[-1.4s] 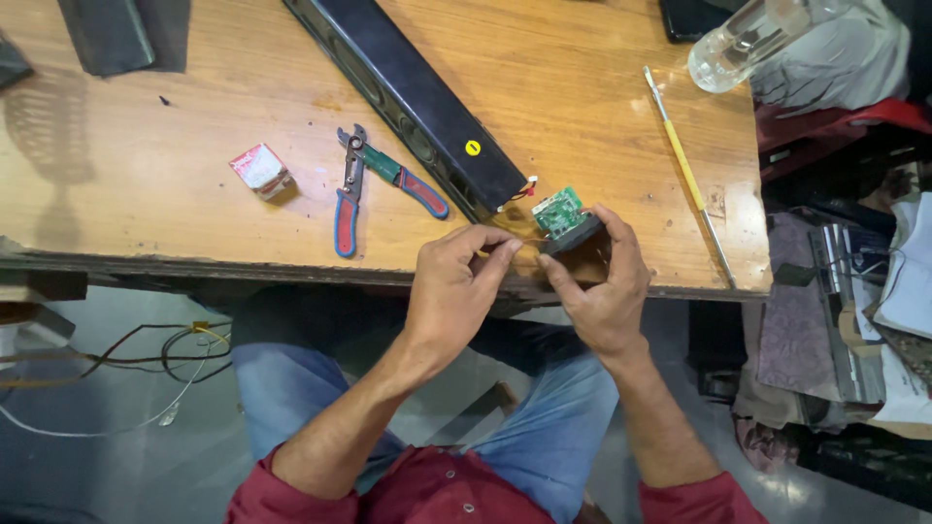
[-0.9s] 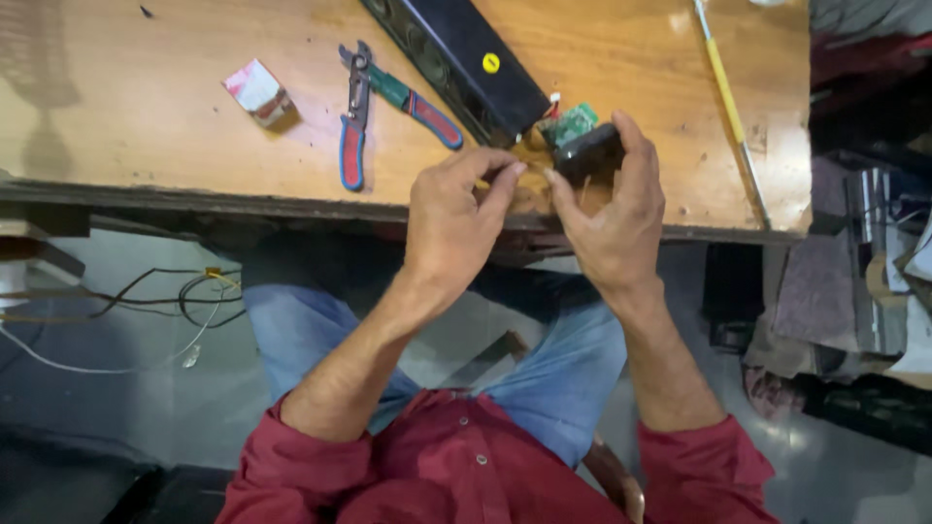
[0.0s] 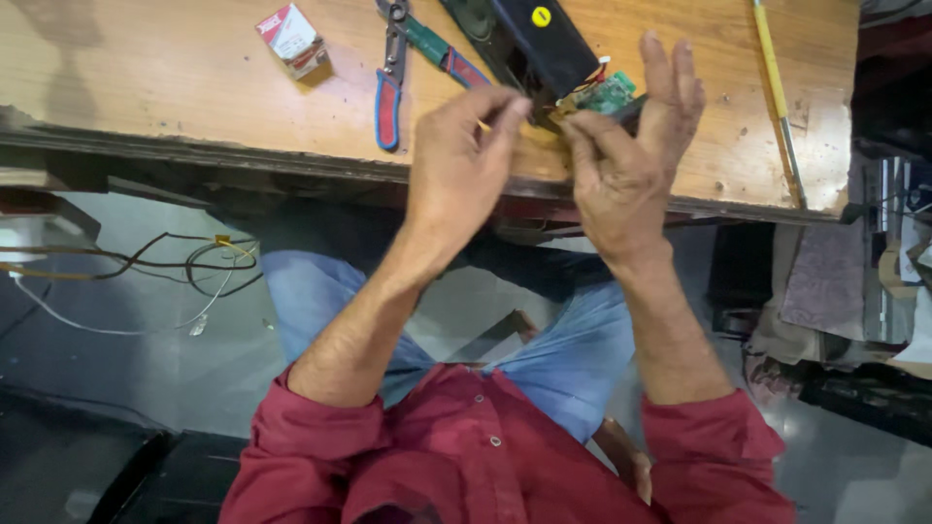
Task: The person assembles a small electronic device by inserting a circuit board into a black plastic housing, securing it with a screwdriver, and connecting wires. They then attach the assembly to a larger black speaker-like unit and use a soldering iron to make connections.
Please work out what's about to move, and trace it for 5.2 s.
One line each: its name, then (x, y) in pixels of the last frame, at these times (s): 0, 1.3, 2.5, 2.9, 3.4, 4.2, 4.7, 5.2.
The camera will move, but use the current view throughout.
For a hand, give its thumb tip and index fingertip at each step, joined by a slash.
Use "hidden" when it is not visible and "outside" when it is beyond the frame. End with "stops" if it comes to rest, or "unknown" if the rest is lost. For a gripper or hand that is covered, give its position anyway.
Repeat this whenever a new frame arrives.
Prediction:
black plastic end cap with green circuit board: (617, 105) (680, 87) (634, 123) (632, 121) (635, 124) (638, 111) (655, 104) (652, 116)
long black speaker bar: (524, 47) (524, 47) (524, 47) (524, 47) (524, 47) (562, 20) (577, 19) (577, 24)
left hand: (523, 108)/(523, 103) (587, 70)/(594, 54) (555, 94)/(552, 83) (553, 101)/(550, 90) (557, 106)/(552, 95) (556, 71)/(566, 67) (582, 78)/(593, 75) (597, 94)/(606, 77)
right hand: (570, 131)/(572, 130) (638, 101)/(629, 92) (593, 124)/(645, 83) (591, 133)/(675, 68) (593, 142)/(666, 87) (589, 111)/(590, 95) (611, 111)/(610, 100) (612, 115)/(611, 99)

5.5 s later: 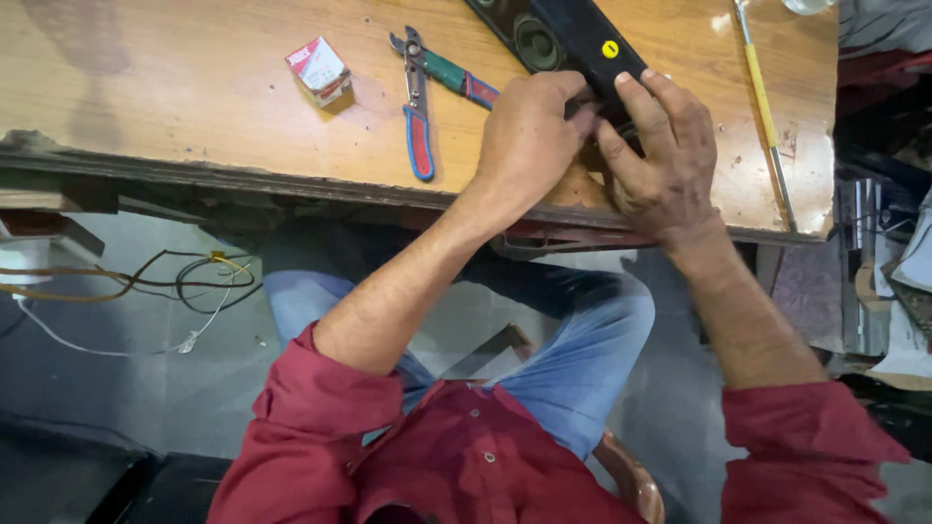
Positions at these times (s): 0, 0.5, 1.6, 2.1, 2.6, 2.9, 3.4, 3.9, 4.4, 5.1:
black plastic end cap with green circuit board: (629, 134) hidden (643, 117) (643, 117) (641, 119) (641, 118) (646, 118) (647, 122) (649, 123) (654, 123)
left hand: (597, 107)/(594, 97) (607, 94)/(589, 103) (583, 81)/(579, 101) (583, 81)/(578, 105) (580, 86)/(575, 107) (577, 91)/(576, 105) (581, 93)/(584, 105) (582, 120)/(585, 123) (591, 127)/(600, 116) (603, 126)/(605, 111)
right hand: (600, 143)/(603, 119) (603, 144)/(602, 115) (593, 126)/(599, 115) (594, 123)/(599, 116) (590, 131)/(597, 121) (592, 131)/(598, 120) (595, 127)/(604, 121) (596, 129)/(602, 118) (604, 133)/(609, 120) (614, 137)/(617, 126)

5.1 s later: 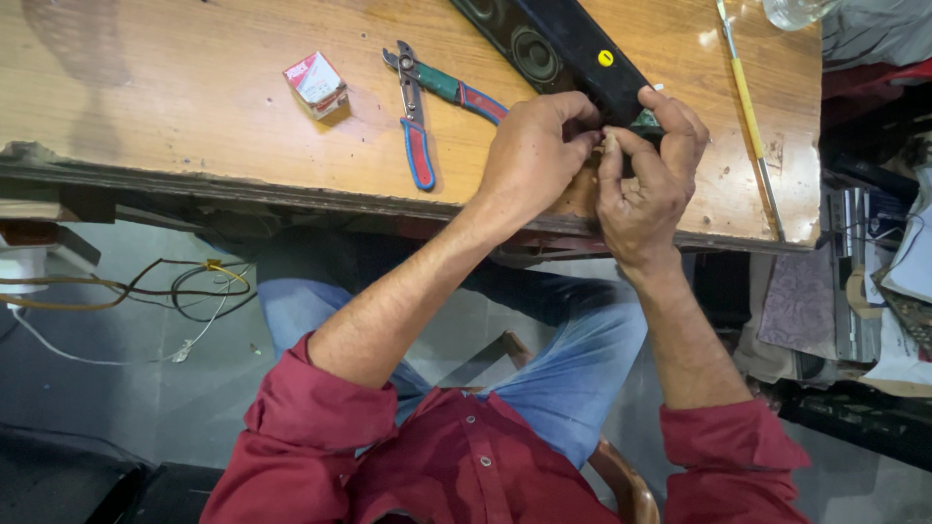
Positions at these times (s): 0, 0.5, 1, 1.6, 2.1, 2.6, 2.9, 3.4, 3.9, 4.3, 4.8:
black plastic end cap with green circuit board: (647, 131) (649, 129) (650, 128) (656, 128) (673, 114) (687, 102) (688, 116) stops
yellow soldering iron: hidden hidden hidden hidden hidden outside outside outside (384, 110) (789, 183) (748, 259)
left hand: (596, 134)/(598, 119) (599, 138)/(597, 126) (599, 135)/(596, 126) (602, 126)/(601, 121) (619, 121)/(620, 110) (656, 92)/(656, 86) (659, 84)/(657, 45) (653, 97)/(652, 89) (647, 94)/(644, 87) (643, 96)/(640, 89) (646, 111)/(647, 105)
right hand: (607, 145)/(610, 133) (610, 145)/(613, 136) (609, 150)/(613, 135) (613, 146)/(622, 135) (635, 121)/(635, 108) (672, 92)/(673, 91) (488, 42)/(487, 10) outside outside (816, 219)/(807, 173) (736, 260)/(755, 244)

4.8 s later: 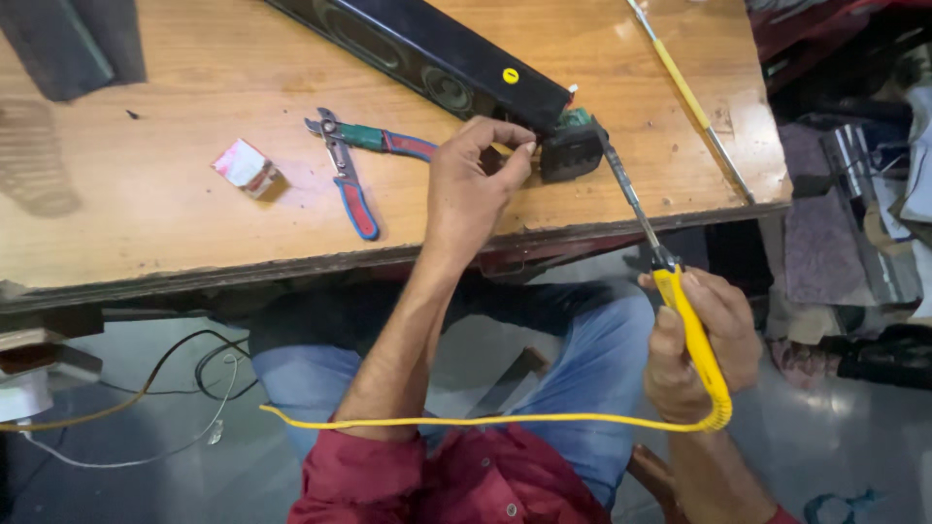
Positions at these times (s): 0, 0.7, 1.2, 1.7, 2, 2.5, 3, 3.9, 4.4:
yellow soldering iron: (679, 303) (638, 306) (641, 297) (644, 286) (648, 284) (646, 282) stops
left hand: (528, 147)/(529, 141) (541, 152)/(537, 143) (551, 145)/(549, 135) (558, 143)/(553, 131) (558, 141)/(555, 129) stops
right hand: (669, 304)/(687, 279) (629, 306)/(631, 287) (629, 294)/(628, 279) (632, 286)/(631, 266) (639, 285)/(636, 266) (628, 281)/(633, 259) (630, 281)/(628, 265) (639, 280)/(638, 259) (639, 278)/(634, 257)

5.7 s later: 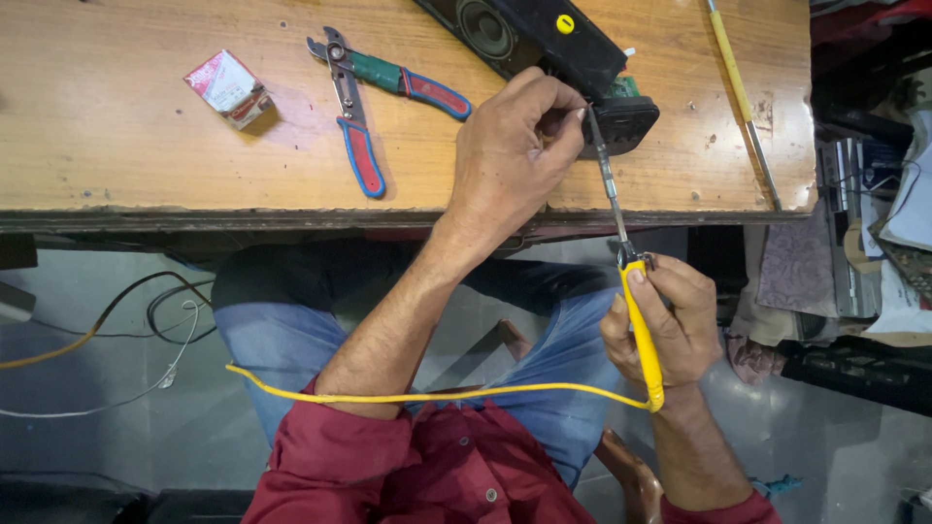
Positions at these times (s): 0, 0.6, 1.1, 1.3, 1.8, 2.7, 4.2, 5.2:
yellow soldering iron: (638, 297) (757, 250) (670, 77) (663, 81) (661, 68) (652, 47) (705, 68) (777, 255)
left hand: (580, 117)/(578, 111) (580, 119)/(577, 108) (580, 121)/(580, 95) (584, 117)/(584, 96) (582, 115)/(583, 91) (587, 109)/(585, 88) (575, 96)/(570, 78) (589, 91)/(588, 75)
right hand: (627, 288)/(630, 270) (713, 261)/(742, 244) (601, 108)/(639, 90) (608, 113)/(629, 102) (593, 107)/(627, 86) (608, 99)/(620, 57) (631, 94)/(668, 85) (750, 323)/(772, 257)

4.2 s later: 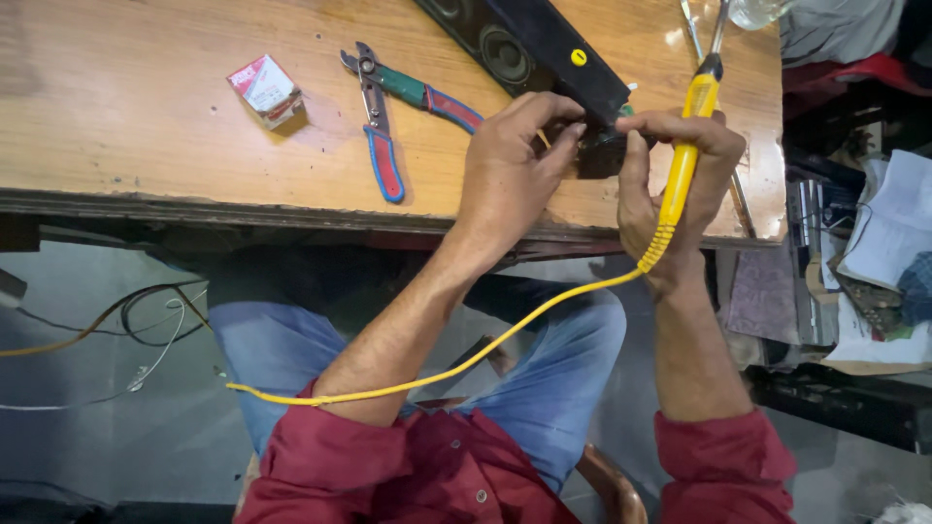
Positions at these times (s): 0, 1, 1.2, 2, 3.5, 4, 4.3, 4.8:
yellow soldering iron: (696, 114) (755, 279) (765, 267) (683, 95) (661, 319) (646, 307) stops
left hand: (581, 128)/(577, 112) (594, 125)/(595, 111) (598, 126)/(603, 109) (607, 128)/(606, 111) (600, 124)/(597, 117) stops
right hand: (630, 130)/(665, 126) (732, 339)/(750, 281) (730, 279)/(729, 268) (614, 120)/(645, 116) (654, 325)/(670, 312) (641, 316)/(661, 291) (633, 307)/(643, 298) (630, 303)/(643, 294)

